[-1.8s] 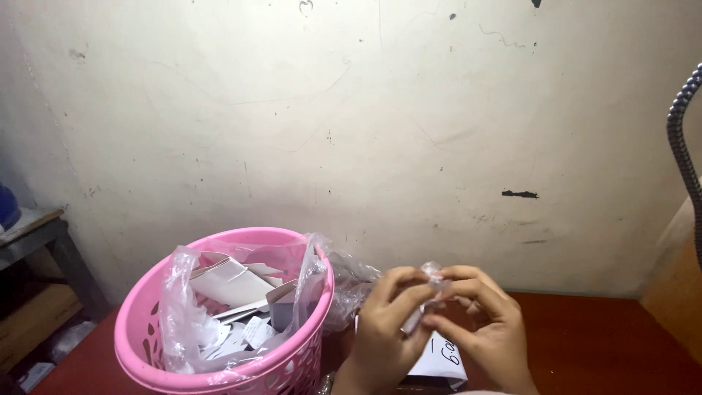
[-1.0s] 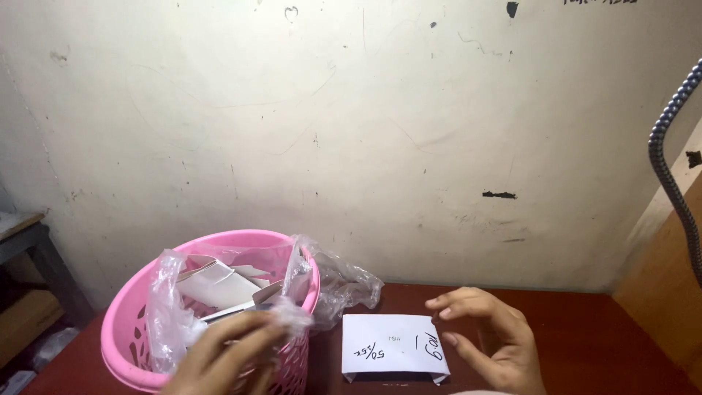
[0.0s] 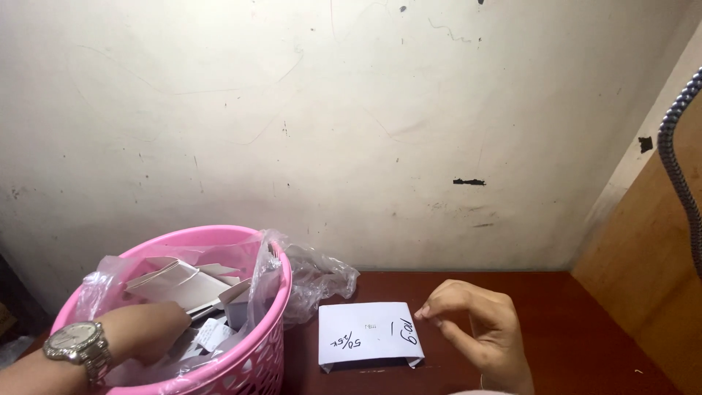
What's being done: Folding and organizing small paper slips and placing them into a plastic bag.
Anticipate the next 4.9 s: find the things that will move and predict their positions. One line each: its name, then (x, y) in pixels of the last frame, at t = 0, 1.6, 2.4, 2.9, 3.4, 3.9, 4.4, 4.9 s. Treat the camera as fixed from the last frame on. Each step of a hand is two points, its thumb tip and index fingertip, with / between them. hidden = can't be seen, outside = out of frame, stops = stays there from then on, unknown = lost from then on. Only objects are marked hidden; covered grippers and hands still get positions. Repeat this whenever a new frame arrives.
white cardboard box lid marked "no.9": (369, 335) hidden (427, 283) (438, 291) (422, 281) (403, 266) (395, 265) (399, 269)
right hand: (437, 329)/(428, 319) (410, 302)/(404, 293) (459, 294)/(458, 256) (490, 257)/(493, 250) (463, 269)/(472, 242) (400, 275)/(418, 219) (389, 287)/(403, 226) (429, 303)/(419, 221)

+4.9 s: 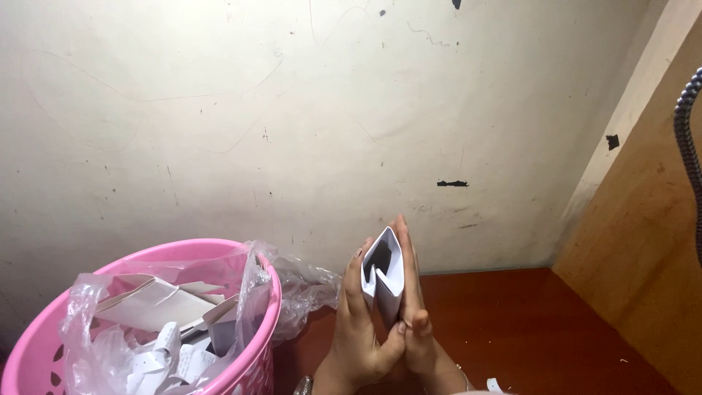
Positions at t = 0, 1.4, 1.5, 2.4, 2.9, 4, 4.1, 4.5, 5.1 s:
white cardboard box lid marked "no.9": (383, 274) (393, 285) (393, 285) (407, 314) (405, 319) (397, 319) (397, 320) (392, 319) (388, 314)
left hand: (401, 324)/(363, 254) (393, 299)/(373, 245) (389, 295)/(376, 246) (396, 313)/(404, 298) (396, 325)/(413, 296) (386, 333)/(400, 294) (380, 333)/(400, 293) (386, 330)/(400, 301) (380, 327)/(394, 307)
right hand: (415, 307)/(400, 225) (368, 323)/(409, 266) (374, 321)/(412, 270) (395, 319)/(395, 308) (406, 359)/(395, 306) (379, 343)/(380, 316) (380, 345)/(380, 314) (383, 337)/(380, 310) (382, 330)/(375, 302)

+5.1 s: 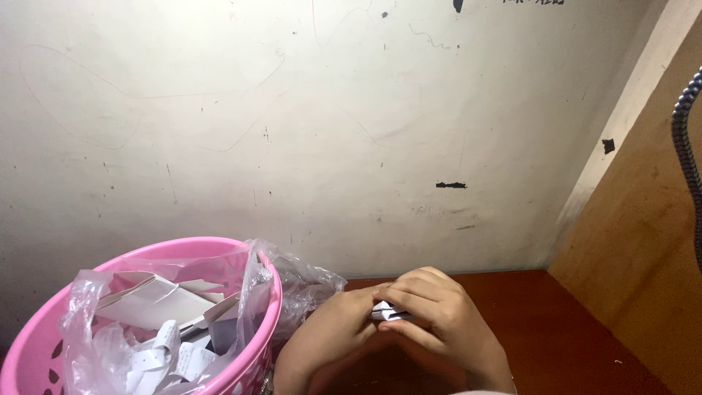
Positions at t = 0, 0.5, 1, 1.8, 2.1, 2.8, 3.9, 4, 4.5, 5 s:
white cardboard box lid marked "no.9": (387, 312) (385, 314) (380, 315) (398, 313) (409, 286) (393, 281) (374, 282) (375, 282) (373, 282) (374, 306)
left hand: (379, 325)/(393, 305) (383, 329)/(396, 300) (377, 326)/(391, 312) (393, 333)/(393, 279) (394, 324)/(372, 270) (363, 275)/(366, 273) (336, 272)/(337, 281) (338, 272)/(337, 281) (337, 272)/(333, 280) (373, 288)/(356, 304)
right hand: (382, 327)/(375, 300) (379, 329)/(377, 304) (373, 322)/(378, 316) (410, 293)/(409, 291) (455, 267)/(449, 260) (442, 263)/(439, 256) (423, 262)/(412, 255) (423, 264)/(414, 255) (421, 269)/(424, 236) (367, 300)/(391, 299)

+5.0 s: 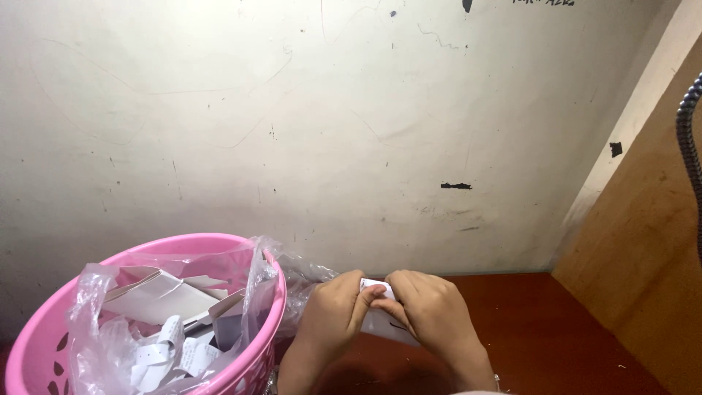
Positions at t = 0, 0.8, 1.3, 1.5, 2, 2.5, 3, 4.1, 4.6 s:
white cardboard box lid marked "no.9": (380, 305) (421, 294) (418, 299) (422, 296) (419, 301) (415, 291) (412, 291) (397, 298) (421, 289)
left hand: (378, 287)/(361, 303) (416, 329)/(399, 296) (401, 315)/(384, 321) (404, 326)/(393, 303) (393, 326)/(379, 323) (383, 310)/(376, 310) (392, 308)/(375, 292) (399, 308)/(401, 300) (401, 312)/(399, 291)
right hand: (373, 299)/(396, 298) (442, 296)/(440, 284) (438, 298)/(438, 290) (446, 293)/(443, 286) (446, 297)/(439, 289) (431, 289)/(437, 282) (439, 283)/(436, 277) (426, 286)/(414, 283) (458, 282)/(443, 268)

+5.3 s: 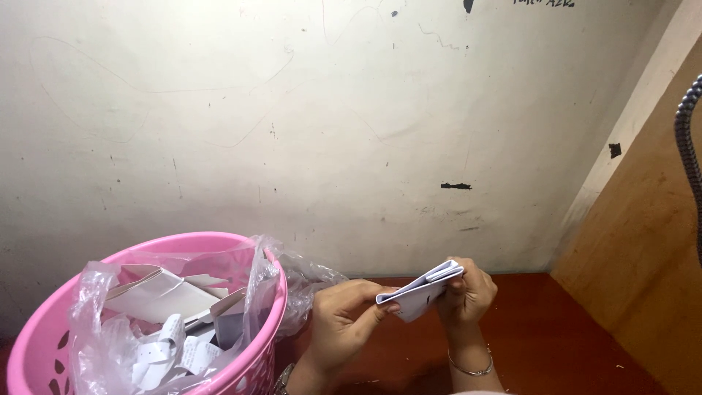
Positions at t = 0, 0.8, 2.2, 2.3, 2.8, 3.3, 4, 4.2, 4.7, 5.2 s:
white cardboard box lid marked "no.9": (419, 291) (422, 286) (408, 284) (411, 282) (406, 287) (411, 284) (416, 281) (415, 282) (420, 280) (402, 290)
left hand: (397, 306)/(399, 299) (392, 301)/(396, 290) (387, 295)/(391, 273) (399, 308)/(396, 294) (406, 309)/(392, 320) (411, 313)/(394, 327) (418, 321)/(398, 332) (414, 320)/(400, 322) (414, 330)/(404, 330) (421, 340)/(413, 314)
right hand: (454, 282)/(440, 269) (457, 278)/(445, 266) (427, 253)/(425, 268) (433, 251)/(429, 268) (427, 253)/(423, 274) (437, 251)/(430, 269) (449, 255)/(436, 270) (447, 256)/(432, 268) (454, 257)/(434, 262) (430, 260)/(421, 279)

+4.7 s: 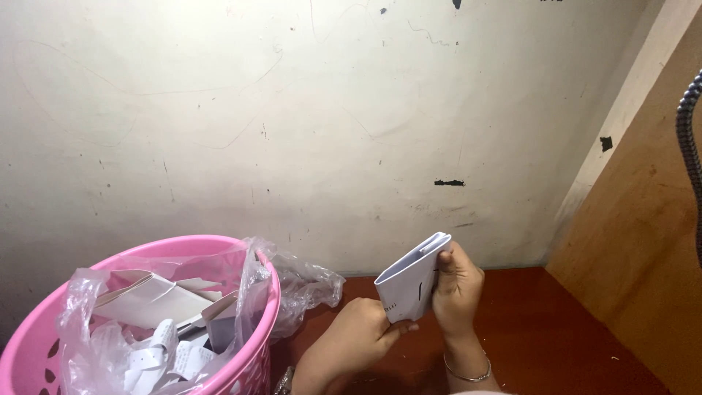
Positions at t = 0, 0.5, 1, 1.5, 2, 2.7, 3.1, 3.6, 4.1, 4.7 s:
white cardboard box lid marked "no.9": (411, 281) (394, 291) (391, 293) (389, 294) (392, 296) (399, 286) (386, 314) (372, 327) (373, 333) (367, 297)
left hand: (407, 330)/(397, 331) (414, 340)/(405, 315) (416, 345)/(401, 318) (406, 330)/(394, 327) (402, 326)/(391, 325) (402, 315)/(390, 309) (330, 329)/(366, 318) (324, 312)/(345, 325) (337, 308)/(357, 323) (330, 294)/(354, 280)
right hand: (444, 256)/(425, 262) (420, 260)/(413, 279) (416, 262)/(410, 278) (413, 264)/(405, 281) (416, 263)/(407, 280) (433, 265)/(415, 270) (418, 316)/(400, 307) (398, 326)/(375, 320) (395, 331)/(371, 326) (395, 296)/(386, 300)

